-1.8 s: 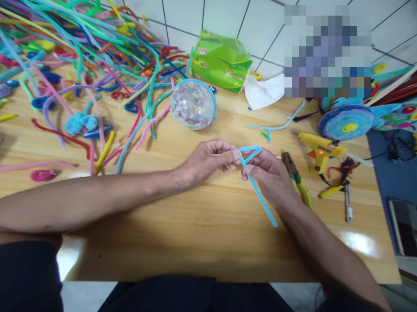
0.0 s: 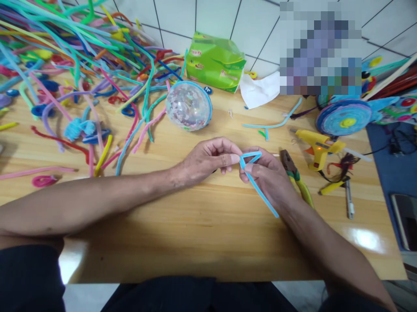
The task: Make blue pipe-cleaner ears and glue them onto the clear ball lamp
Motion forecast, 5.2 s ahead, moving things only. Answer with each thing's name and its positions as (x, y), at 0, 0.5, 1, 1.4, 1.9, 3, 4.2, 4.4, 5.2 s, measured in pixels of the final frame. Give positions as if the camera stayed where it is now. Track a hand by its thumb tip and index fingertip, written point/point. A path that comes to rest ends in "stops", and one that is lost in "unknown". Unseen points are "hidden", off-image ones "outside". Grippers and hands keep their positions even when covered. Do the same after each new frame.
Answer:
light blue pipe cleaner: (246, 169) (244, 173) (247, 173) (246, 172) (244, 172) (245, 165) (240, 161) stops
left hand: (250, 158)/(239, 159) (252, 164)/(238, 163) (251, 164)/(239, 161) (251, 166)/(233, 165) (244, 165)/(236, 169) (244, 154)/(235, 154) (247, 152)/(230, 158) (248, 154)/(232, 159) (241, 163)/(234, 168)
right hand: (242, 168)/(243, 156) (238, 166)/(241, 155) (240, 165)/(242, 154) (240, 164)/(245, 153) (240, 165)/(242, 157) (239, 163)/(244, 155) (240, 164)/(244, 166) (239, 165)/(239, 168) (238, 166)/(243, 171)

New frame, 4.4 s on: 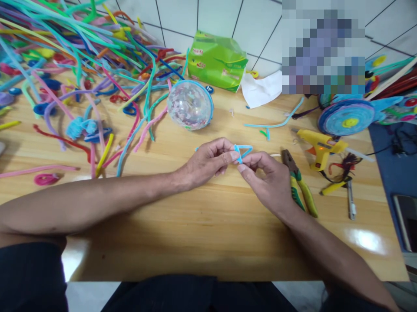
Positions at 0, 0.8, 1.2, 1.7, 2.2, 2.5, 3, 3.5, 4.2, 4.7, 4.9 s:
left hand: (250, 154)/(233, 159) (243, 162)/(235, 167) (240, 158)/(234, 162) (239, 160)/(235, 165) (239, 162)/(236, 169) (238, 163)/(235, 169) (232, 166)/(231, 169) (231, 164)/(231, 168) (244, 165)/(237, 169) (238, 159)/(232, 168) (240, 158)/(231, 168)

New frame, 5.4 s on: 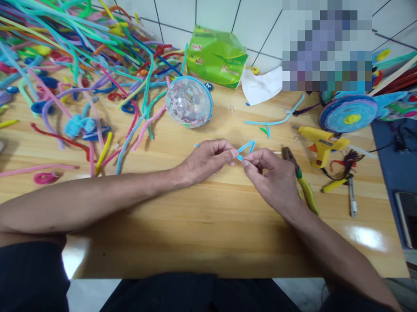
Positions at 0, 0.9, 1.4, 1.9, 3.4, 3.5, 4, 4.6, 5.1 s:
light blue pipe cleaner: (242, 156) (242, 156) (244, 155) (240, 156) (242, 155) (244, 161) (237, 164) (239, 167) (235, 150)
left hand: (241, 153)/(232, 163) (240, 158)/(233, 157) (232, 158)/(235, 159) (232, 157)/(240, 154) (248, 159)/(236, 161) (246, 156)/(235, 161) (245, 155)/(239, 159) (250, 162)/(236, 166) (252, 158)/(241, 150)
right hand: (244, 162)/(245, 165) (244, 163)/(245, 168) (252, 159)/(249, 162) (244, 163)/(242, 165) (240, 160)/(245, 141) (240, 160)/(244, 140) (248, 153)/(252, 162) (243, 158)/(241, 154) (248, 149)/(251, 150)

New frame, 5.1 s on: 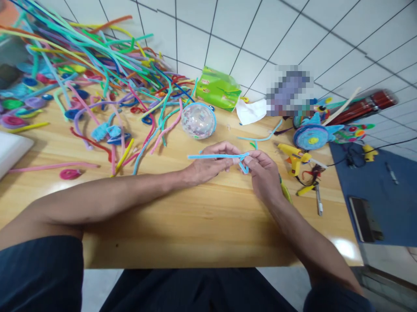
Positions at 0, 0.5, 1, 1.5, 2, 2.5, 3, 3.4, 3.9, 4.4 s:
light blue pipe cleaner: (233, 157) (234, 160) (255, 157) (270, 161) (256, 150) (236, 146) (234, 150) (235, 153) (242, 154) (243, 152)
left hand: (246, 162)/(238, 157) (247, 166)/(240, 161) (272, 169)/(254, 159) (293, 174)/(268, 160) (275, 162)/(250, 157) (252, 147)/(241, 152) (247, 158)/(240, 160) (250, 161)/(242, 164) (250, 159)/(242, 161) (249, 156)/(240, 160)
right hand: (243, 156)/(244, 158) (244, 161)/(244, 164) (266, 163)/(256, 158) (287, 161)/(277, 157) (267, 161)/(267, 161) (252, 158)/(251, 159) (251, 156)/(248, 156) (246, 166)/(245, 168) (255, 159)/(251, 162) (259, 152)/(252, 156)

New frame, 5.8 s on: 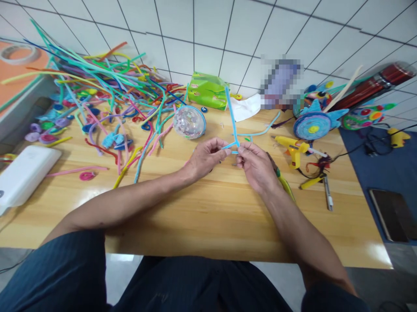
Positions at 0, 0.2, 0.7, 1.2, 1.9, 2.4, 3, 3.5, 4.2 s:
light blue pipe cleaner: (235, 137) (236, 138) (234, 138) (240, 141) (242, 145) (239, 148) (238, 150) (241, 154) (240, 154)
left hand: (237, 151)/(227, 150) (231, 156)/(232, 143) (235, 155)/(232, 150) (234, 150)/(233, 148) (234, 153)/(233, 157) (240, 157)/(232, 158) (240, 156)/(232, 162) (243, 163)/(232, 167) (242, 160)/(232, 164)

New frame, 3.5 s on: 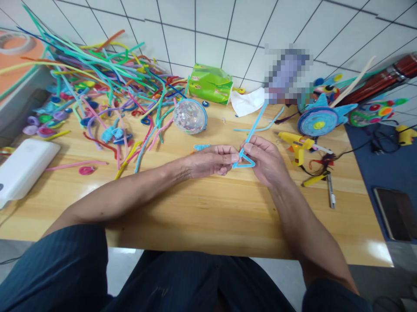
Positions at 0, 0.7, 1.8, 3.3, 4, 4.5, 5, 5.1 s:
left hand: (245, 158)/(234, 163) (245, 156)/(233, 160) (241, 143)/(230, 149) (238, 135)/(226, 141) (239, 138)/(229, 144) (243, 145)/(234, 144) (242, 145)/(233, 147) (240, 143)/(232, 148)
right hand: (240, 145)/(246, 150) (238, 150)/(241, 149) (238, 150)/(236, 145) (259, 141)/(248, 148) (234, 148)/(235, 149) (238, 145)/(244, 154) (235, 149)/(241, 156) (235, 150)/(240, 157)

